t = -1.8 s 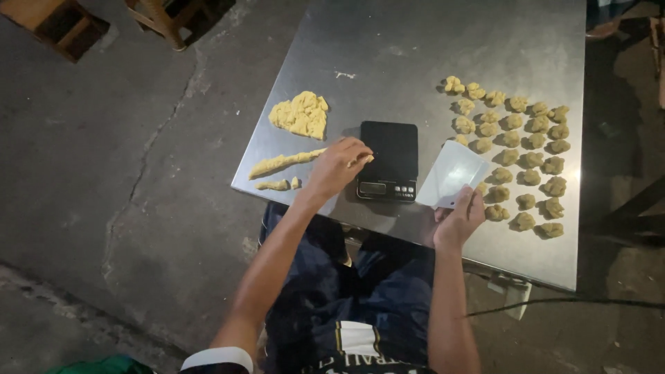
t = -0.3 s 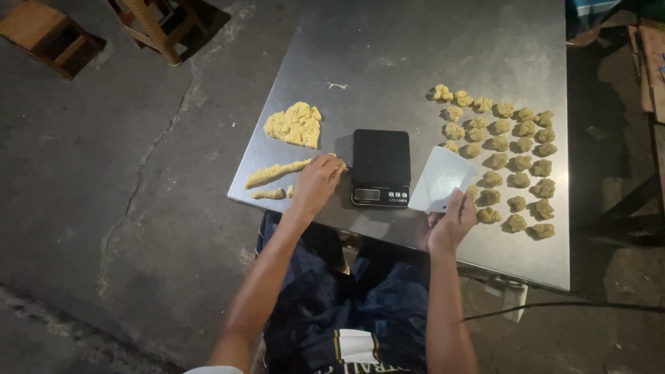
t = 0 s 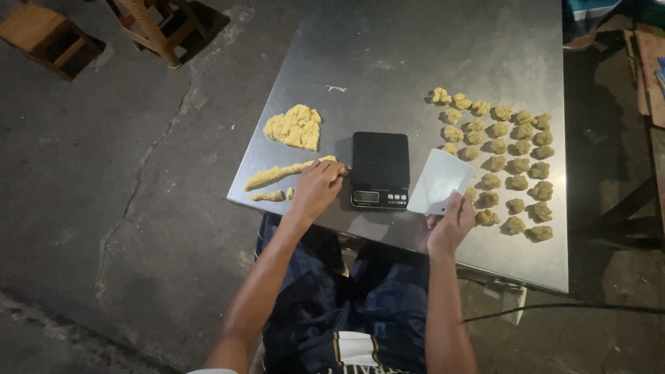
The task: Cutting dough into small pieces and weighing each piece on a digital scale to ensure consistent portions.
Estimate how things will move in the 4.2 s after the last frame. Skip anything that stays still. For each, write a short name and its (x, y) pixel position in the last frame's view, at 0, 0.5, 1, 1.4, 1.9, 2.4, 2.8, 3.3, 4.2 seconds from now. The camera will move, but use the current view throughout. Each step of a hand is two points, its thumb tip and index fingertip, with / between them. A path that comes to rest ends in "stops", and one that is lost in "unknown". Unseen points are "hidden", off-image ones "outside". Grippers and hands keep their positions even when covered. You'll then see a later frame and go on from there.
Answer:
small dough lump: (342, 171) (344, 168) (374, 160) (378, 164) stops
left hand: (340, 179)/(344, 169) (341, 172)/(345, 163) (367, 164)/(370, 156) (367, 171)/(373, 170) (361, 174)/(373, 166) (323, 189)/(322, 182) (321, 190)/(321, 180) (333, 179)/(336, 175) (330, 190)/(335, 183)

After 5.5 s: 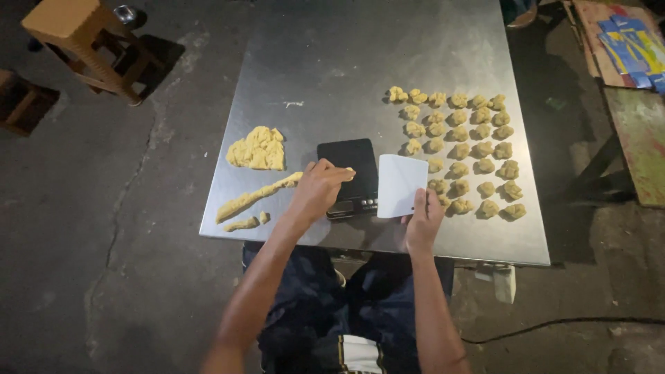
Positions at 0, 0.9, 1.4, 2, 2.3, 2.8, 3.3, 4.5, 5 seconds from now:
white plastic dough scraper: (401, 186) (402, 187) (403, 186) (402, 188) (402, 189) (402, 188) (402, 187) (409, 186) (293, 156)
left hand: (343, 179)/(349, 180) (299, 208)/(300, 204) (309, 192)/(316, 182) (219, 236)/(221, 229) (266, 220)/(260, 214) (303, 205)/(293, 204) (298, 208)/(296, 207) (345, 178)/(352, 160) (299, 177)/(289, 169)
right hand: (424, 190)/(411, 194) (424, 192)/(412, 196) (425, 192)/(412, 195) (425, 194)/(413, 197) (425, 194)/(412, 200) (424, 192)/(412, 197) (425, 191)/(412, 196) (432, 194)/(417, 201) (352, 176)/(357, 164)

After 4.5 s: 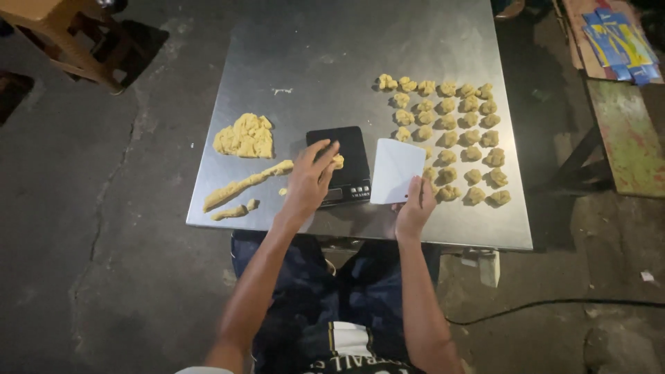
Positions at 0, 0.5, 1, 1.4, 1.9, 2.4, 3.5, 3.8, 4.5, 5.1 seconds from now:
white plastic dough scraper: (397, 171) (280, 141) (280, 150) (275, 148) (276, 146) (274, 147) (387, 183) (403, 189) (404, 180) (405, 179)
small dough lump: (338, 162) (334, 160) (331, 161) (409, 171) (402, 159) (403, 149) (403, 169) (403, 169) (403, 169) hidden
small dough piece: (283, 191) (283, 191) (283, 191) (283, 191) (283, 191) (283, 191) (283, 191) (283, 191) (290, 187) (331, 169)
left hand: (332, 163)/(339, 145) (286, 163)/(276, 155) (281, 167)/(274, 165) (275, 164)/(273, 159) (277, 162)/(276, 161) (276, 162)/(275, 163) (317, 198)/(320, 193) (283, 209)/(282, 188) (296, 189)/(292, 188) (308, 182)/(305, 174)
right hand: (419, 178)/(405, 186) (339, 161)/(345, 149) (334, 166)/(335, 157) (406, 173)/(409, 162) (396, 162)/(404, 155) (402, 146)/(403, 143) (386, 192)/(384, 202) (401, 203)/(404, 226) (397, 193)/(397, 205) (398, 193)/(396, 206)

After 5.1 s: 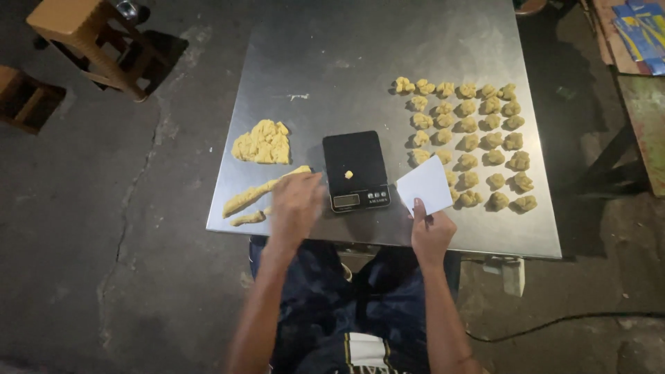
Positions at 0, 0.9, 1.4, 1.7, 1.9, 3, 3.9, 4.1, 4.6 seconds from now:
white plastic dough scraper: (425, 186) (422, 187) (424, 187) (424, 188) (424, 188) (328, 202) (313, 198) (310, 198) (301, 195)
short dough strip: (248, 219) (248, 219) (251, 219) (291, 202) (303, 194) (305, 213) (300, 212) (298, 215) (294, 212)
small dough piece: (267, 211) (348, 173) stops
left hand: (325, 189)/(323, 181) (350, 175)/(349, 172) (261, 226)/(262, 217) (309, 203)/(307, 199) (321, 195)/(320, 192) (318, 208)/(318, 207) (313, 211)/(313, 209) (305, 214)/(307, 213) (294, 220)/(294, 215)
right hand: (417, 200)/(416, 213) (416, 200)/(415, 213) (417, 199)/(416, 215) (417, 201)/(416, 214) (418, 199)/(415, 212) (332, 205)/(332, 174) (311, 200)/(310, 168) (308, 195)/(307, 161) (300, 199)/(293, 166)

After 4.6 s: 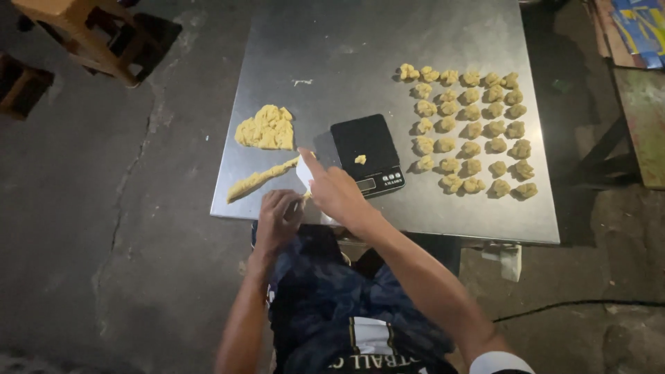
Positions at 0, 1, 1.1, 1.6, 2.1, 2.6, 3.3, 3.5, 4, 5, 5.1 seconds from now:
white plastic dough scraper: (310, 181) (442, 170) (436, 172) (432, 171) (432, 172) stops
short dough strip: (301, 198) (319, 189) hidden hidden hidden hidden hidden hidden hidden hidden hidden
tiny dough bit: hidden (332, 184) (333, 185) (357, 155) (360, 157) hidden hidden hidden hidden hidden hidden
tiny dough bit: hidden hidden hidden hidden hidden hidden (329, 184) (324, 181) (328, 187) (358, 158) (358, 158)
left hand: (301, 206)/(301, 202) (313, 192)/(313, 179) (330, 193)/(332, 178) (361, 159)/(355, 155) (329, 169)/(328, 161) (330, 195)/(330, 187) (332, 186)/(330, 180) (332, 184)/(328, 180) (322, 195)/(330, 190) (348, 154)/(342, 161) (327, 158)/(325, 166)
right hand: (309, 185)/(302, 152) (440, 175)/(473, 162) (435, 171)/(469, 156) (430, 167)/(460, 148) (432, 168)/(459, 148) (428, 170)/(456, 151) stops

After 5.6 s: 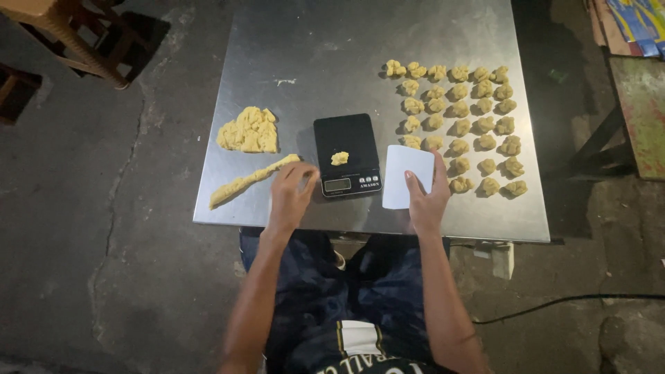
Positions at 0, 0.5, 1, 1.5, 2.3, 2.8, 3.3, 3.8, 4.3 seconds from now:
long dough rope: (253, 178) (253, 178) (243, 184) (248, 183) (250, 191) stops
tiny dough bit: (310, 179) (343, 158) (338, 157) hidden hidden hidden hidden hidden hidden
left hand: (319, 174)/(318, 172) (341, 159)/(341, 153) (293, 162)/(291, 159) (293, 175)/(293, 168) (305, 221)/(293, 200) (317, 204)/(296, 171) (315, 192)/(290, 161) (319, 216)/(301, 183) (307, 186)/(304, 185)

